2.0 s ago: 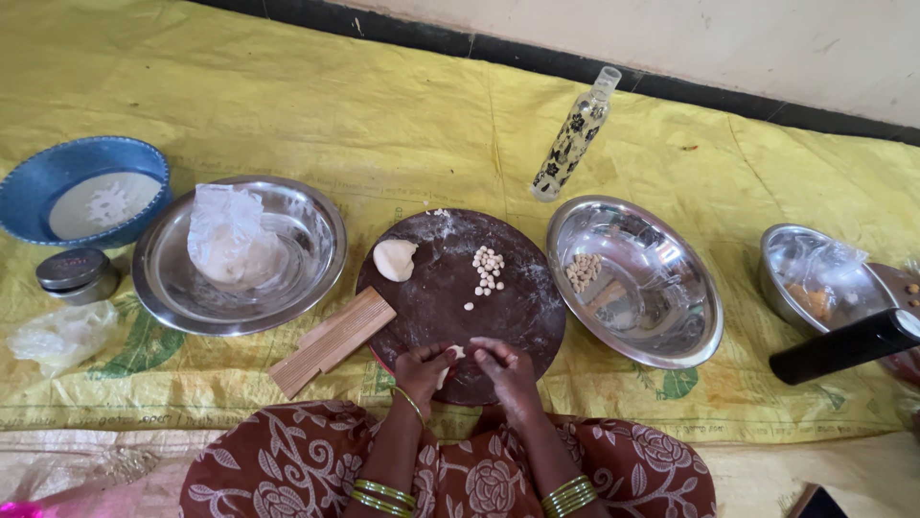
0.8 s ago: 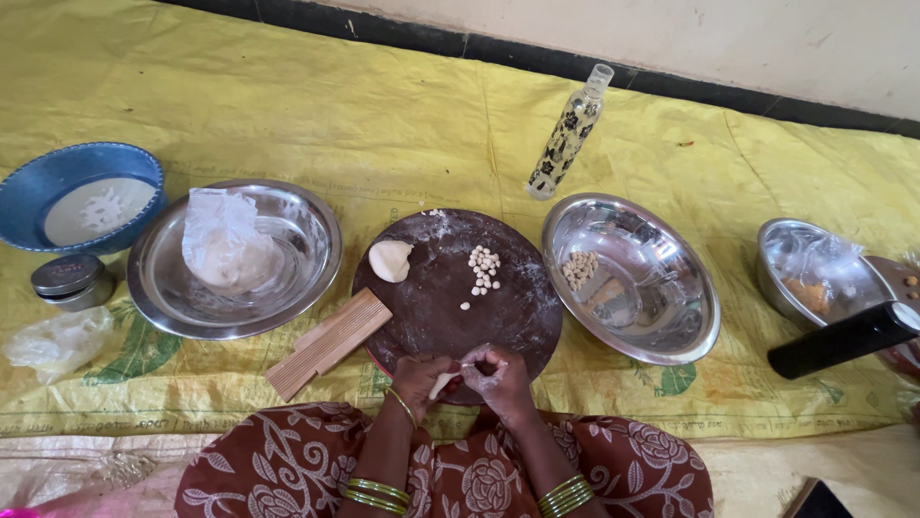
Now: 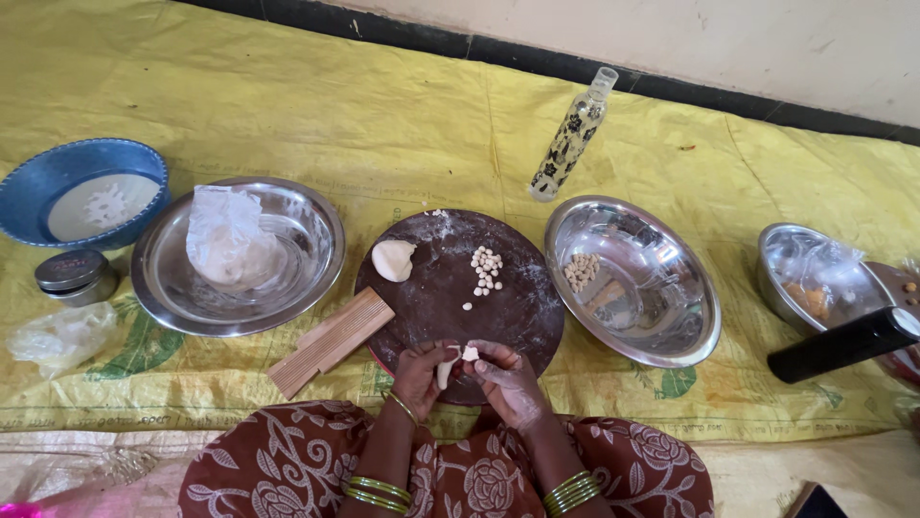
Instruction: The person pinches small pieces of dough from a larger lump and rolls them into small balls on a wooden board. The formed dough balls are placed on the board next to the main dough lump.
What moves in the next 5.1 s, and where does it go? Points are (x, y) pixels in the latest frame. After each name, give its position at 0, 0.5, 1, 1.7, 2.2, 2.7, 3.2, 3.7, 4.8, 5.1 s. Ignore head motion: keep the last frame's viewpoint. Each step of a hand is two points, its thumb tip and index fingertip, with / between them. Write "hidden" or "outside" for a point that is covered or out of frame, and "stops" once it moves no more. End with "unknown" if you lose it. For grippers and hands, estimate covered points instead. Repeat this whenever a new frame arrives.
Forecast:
small dough ball: (470, 353) (500, 343) hidden hidden hidden hidden hidden hidden hidden hidden
right hand: (478, 366)/(474, 349) (501, 338)/(490, 350) (488, 350)/(485, 356) (486, 351)/(485, 359) (488, 357)/(486, 343) (492, 350)/(482, 348) (489, 345)/(482, 350) (480, 353)/(484, 352) (465, 369)/(472, 368) (484, 371)/(483, 367)

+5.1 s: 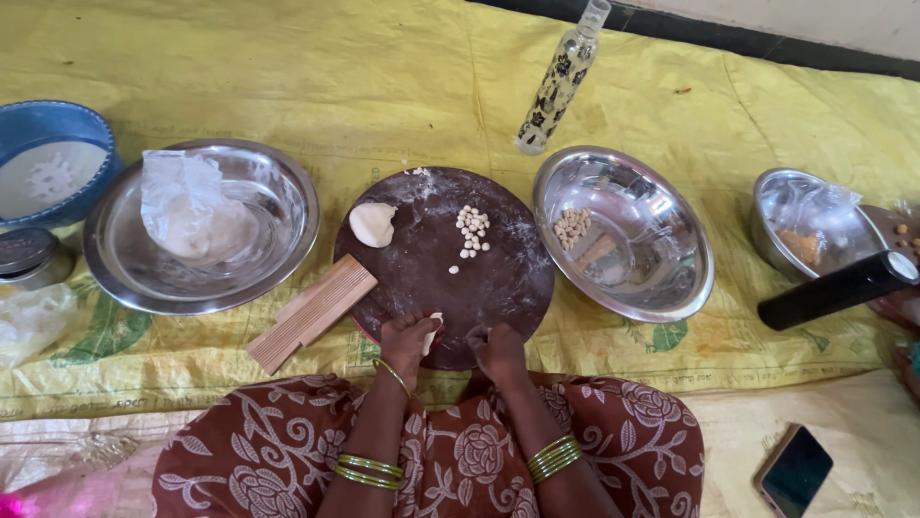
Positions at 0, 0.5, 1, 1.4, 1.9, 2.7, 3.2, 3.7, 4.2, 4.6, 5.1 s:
small strip of dough: (430, 335) (426, 335) (435, 341) (431, 346) (435, 349) (417, 318) (432, 323) (428, 317) (423, 311) (420, 307) hidden
small dough ball: hidden hidden hidden hidden hidden (475, 306) (465, 320) (454, 319) (457, 325) (458, 330) (457, 316)
left hand: (437, 320)/(439, 316) (434, 318)/(434, 311) (445, 322)/(443, 321) (442, 328)/(442, 325) (446, 332)/(449, 332) (414, 300)/(423, 290) (455, 323)/(458, 306) (455, 320)/(454, 311) (455, 334)/(460, 311) (451, 322)/(448, 314) (449, 314)/(445, 315)
right hand: (470, 336)/(470, 332) (482, 328)/(474, 304) (447, 335)/(444, 311) (447, 340)/(445, 322) (461, 335)/(461, 332) (477, 313)/(474, 302) (464, 319)/(456, 323) (463, 318)/(452, 314) (465, 328)/(458, 305) (467, 322)/(458, 312) (454, 325)/(453, 313)

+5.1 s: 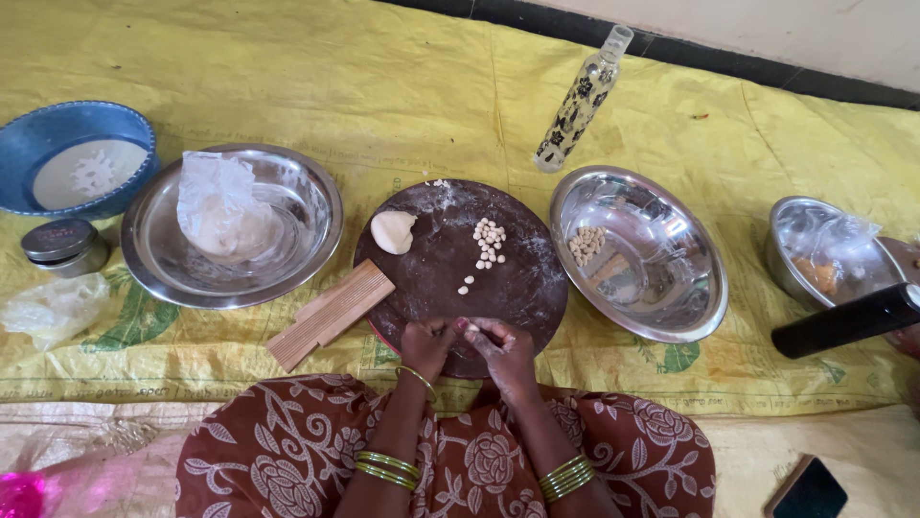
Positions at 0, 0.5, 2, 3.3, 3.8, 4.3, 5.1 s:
small strip of dough: hidden hidden hidden (450, 350) (447, 355) (444, 360) (448, 329)
small dough ball: (470, 325) (475, 325) hidden (482, 275) stops
left hand: (462, 323)/(458, 324) (474, 332)/(481, 318) (426, 315)/(437, 323) (455, 333)/(446, 319) (466, 350)/(421, 308) (455, 348)/(453, 347) (467, 332)/(466, 325)
right hand: (468, 334)/(467, 322) (485, 323)/(476, 326) (476, 329)/(470, 333) (461, 344)/(461, 326) (458, 364)/(457, 352) (463, 355)/(461, 352) (477, 333)/(477, 330)

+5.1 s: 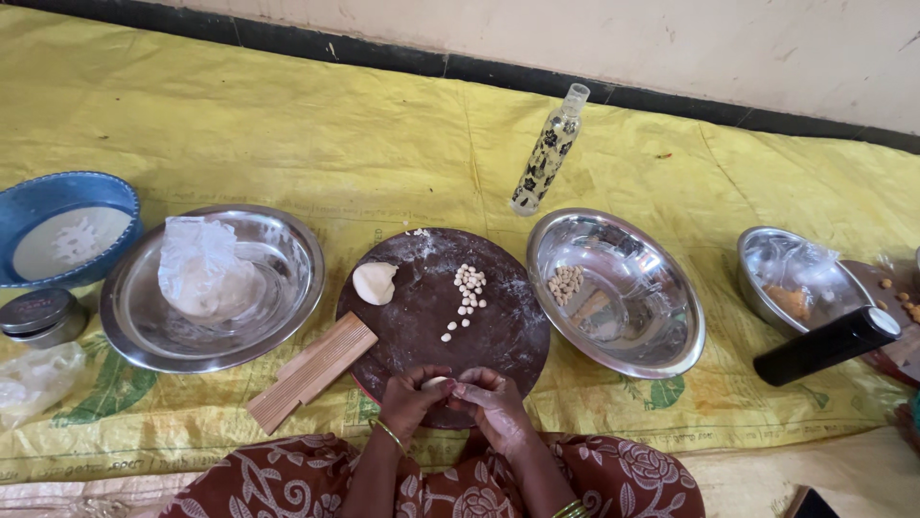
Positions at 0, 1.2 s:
left hand: (452, 384)/(450, 376) (441, 388)/(440, 396)
right hand: (461, 385)/(461, 382) (479, 382)/(478, 371)

